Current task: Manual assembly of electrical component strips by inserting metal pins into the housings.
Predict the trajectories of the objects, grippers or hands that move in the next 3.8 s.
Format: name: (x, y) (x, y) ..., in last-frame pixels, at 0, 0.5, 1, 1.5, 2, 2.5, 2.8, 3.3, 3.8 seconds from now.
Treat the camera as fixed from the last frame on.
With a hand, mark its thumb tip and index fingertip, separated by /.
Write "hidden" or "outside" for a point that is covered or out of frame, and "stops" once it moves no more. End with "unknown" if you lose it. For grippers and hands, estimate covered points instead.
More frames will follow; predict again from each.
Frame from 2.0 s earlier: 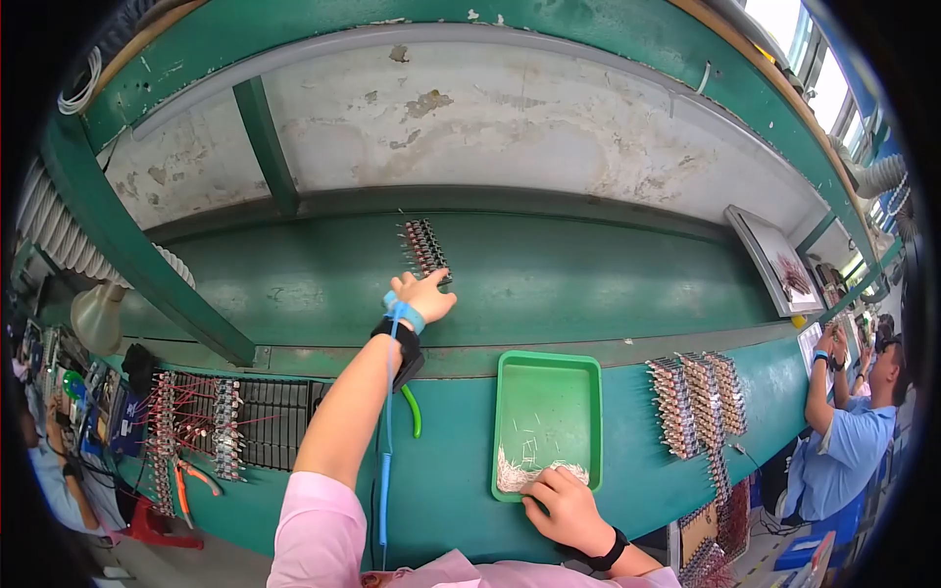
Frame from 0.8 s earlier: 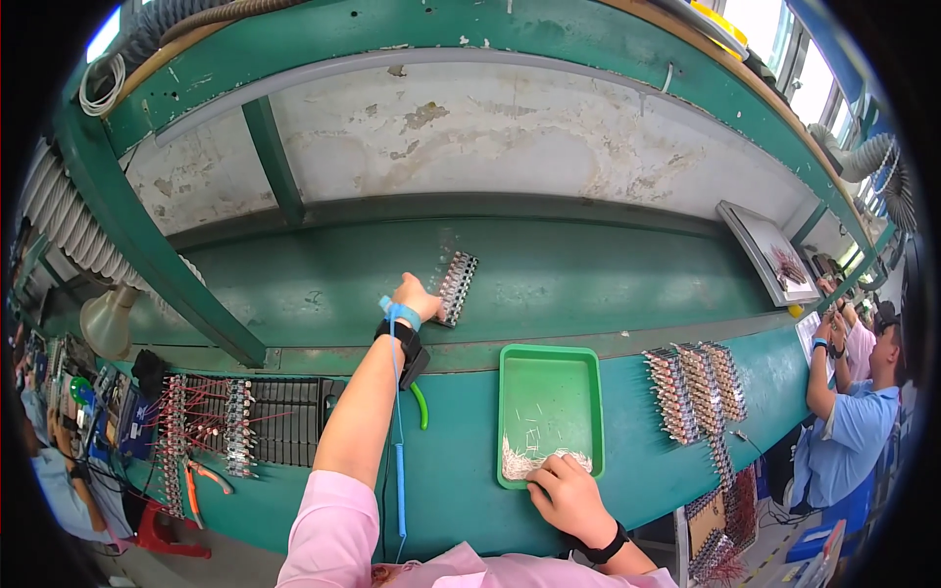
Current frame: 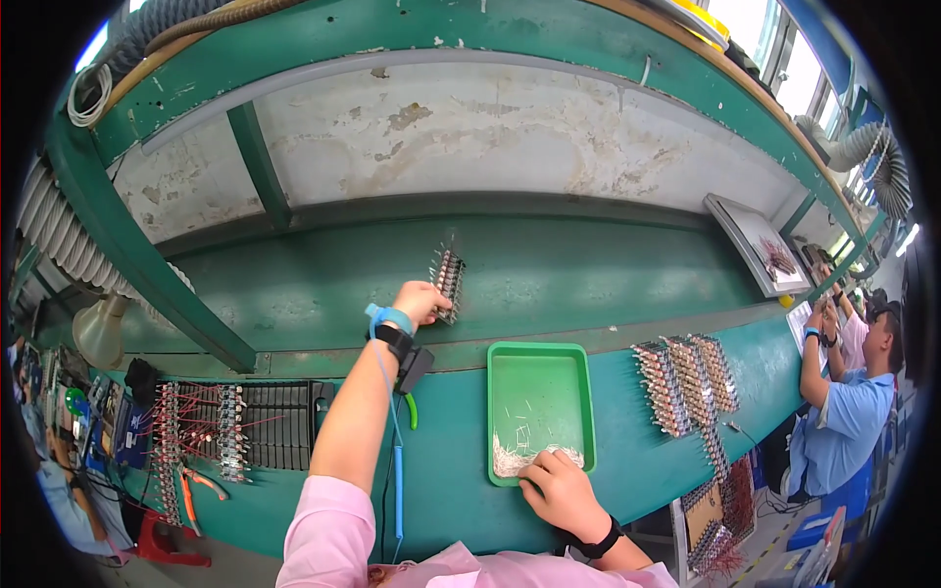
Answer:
black component strip with red wires: (447, 285) (470, 320) (489, 366) (499, 397) (505, 415) (512, 431) (514, 437) stops
small metal pin: hidden hidden hidden hidden (537, 413) (550, 399) stops
left hand: (448, 310)/(433, 298) (464, 369)/(471, 325) (481, 401)/(481, 340) (489, 410)/(491, 371) (498, 421)/(501, 391) (504, 435)/(512, 409) (503, 444)/(515, 416) (506, 446)/(514, 419) (511, 447)/(519, 424)

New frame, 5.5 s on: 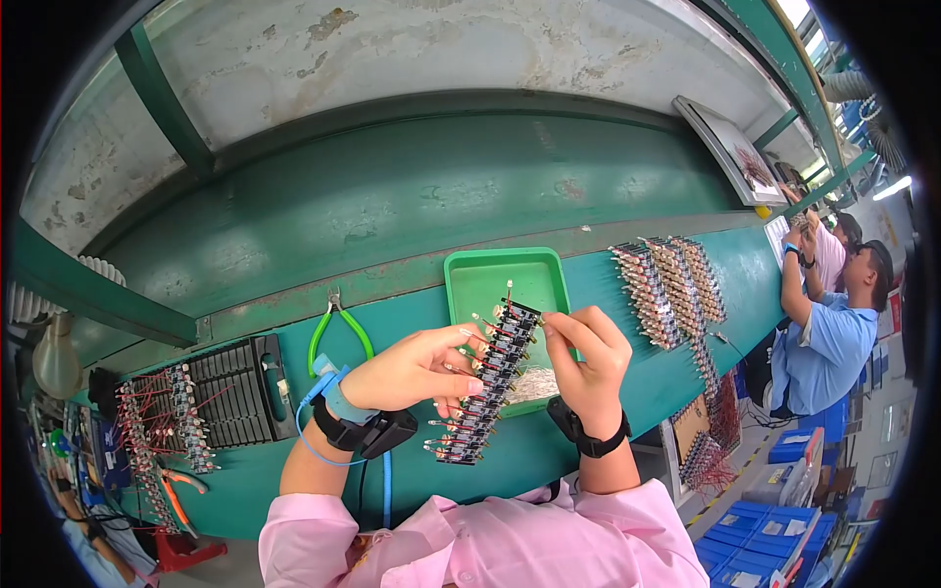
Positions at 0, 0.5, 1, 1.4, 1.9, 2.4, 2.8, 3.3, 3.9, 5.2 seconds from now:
black component strip with red wires: (490, 382) (487, 378) (459, 332) (468, 340) (485, 361) stops
small metal pin: hidden hidden hidden (506, 351) (519, 333) (527, 325) (526, 325) (532, 325) (549, 317) hidden
left hand: (484, 383)/(489, 358) (475, 382)/(485, 354) (444, 328)/(447, 299) (458, 338)/(460, 313) (477, 365)/(480, 340) (478, 367)/(478, 341) (479, 367)/(481, 343) (479, 366)/(481, 345) (478, 370)/(481, 346) (482, 363)/(485, 338)

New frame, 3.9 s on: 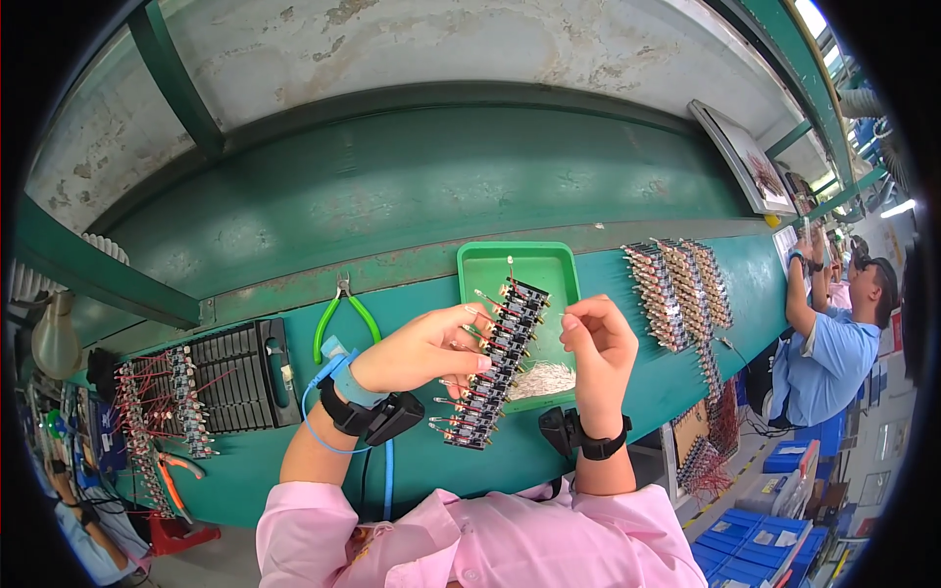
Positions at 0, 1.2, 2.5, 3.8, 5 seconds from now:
small metal pin: (563, 313) hidden (535, 328) (539, 335) hidden
left hand: (490, 363)/(494, 339) (494, 356)/(498, 331) (498, 356)/(499, 333) (498, 360)/(499, 335) (491, 341)/(499, 314)

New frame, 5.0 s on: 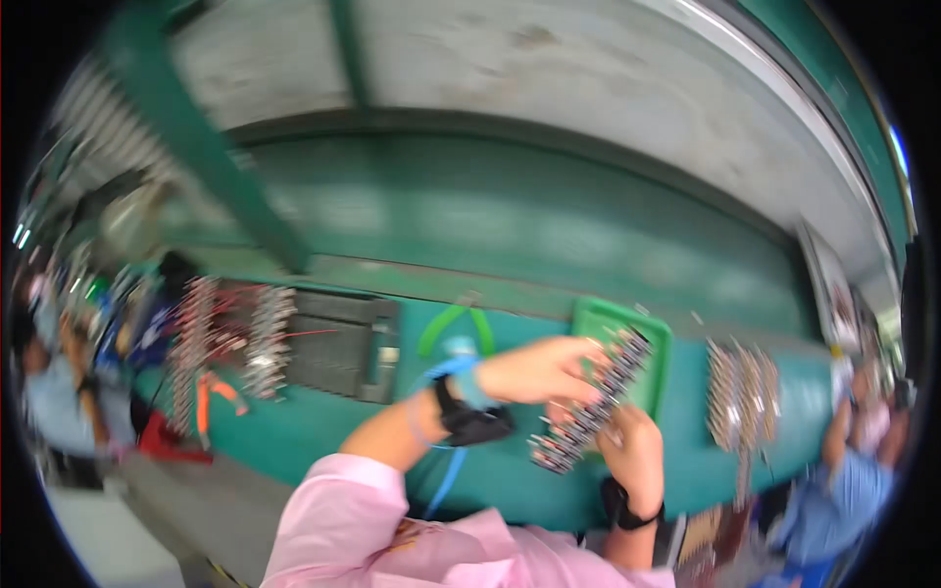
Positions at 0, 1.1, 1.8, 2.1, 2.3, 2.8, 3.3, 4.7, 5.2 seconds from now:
right hand: (607, 428)/(615, 423) (605, 426)/(611, 418) (611, 418)/(610, 407) (613, 421)/(612, 409) (611, 423)/(612, 417) (620, 419)/(621, 420) (647, 401)/(643, 396) (626, 411)/(643, 407) (630, 412)/(643, 407)

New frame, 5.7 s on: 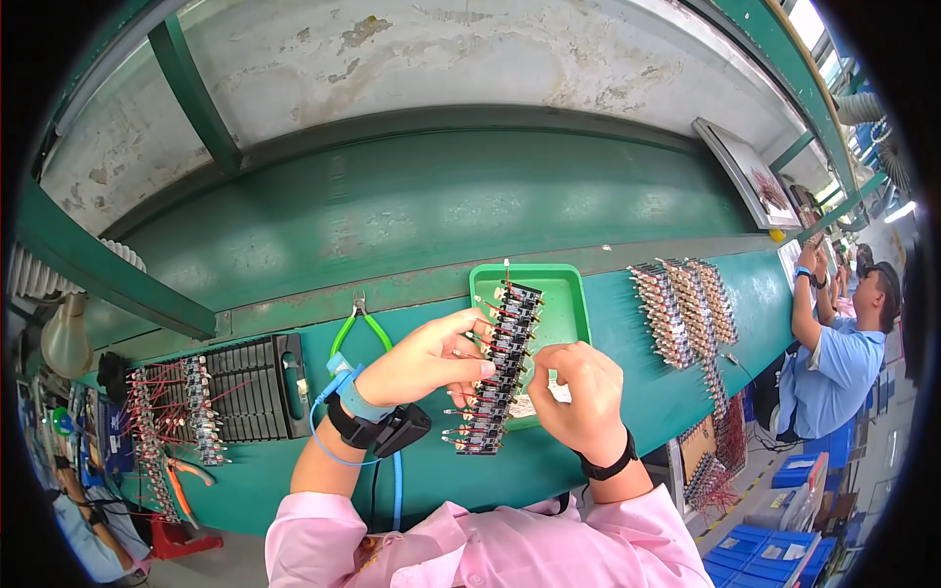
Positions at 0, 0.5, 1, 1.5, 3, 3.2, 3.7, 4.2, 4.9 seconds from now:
right hand: (547, 368)/(550, 360) (546, 363)/(569, 348) (555, 364)/(593, 352) (546, 371)/(574, 366) unknown

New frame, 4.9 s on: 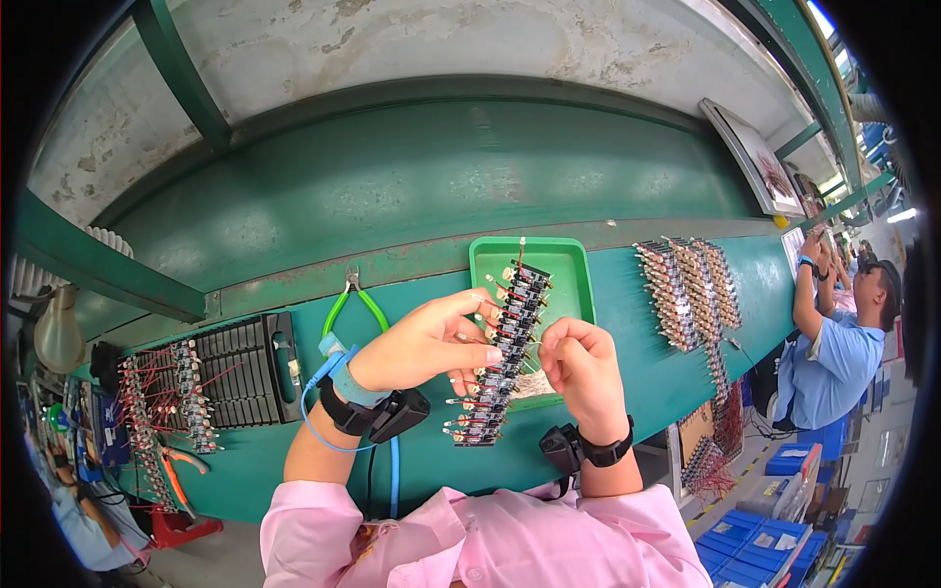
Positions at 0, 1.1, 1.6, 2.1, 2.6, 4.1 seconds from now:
right hand: (552, 341)/(544, 349) (556, 326)/(546, 328) (541, 348)/(546, 336) (547, 341)/(551, 334) (549, 339)/(555, 338) (550, 334)/(559, 330)

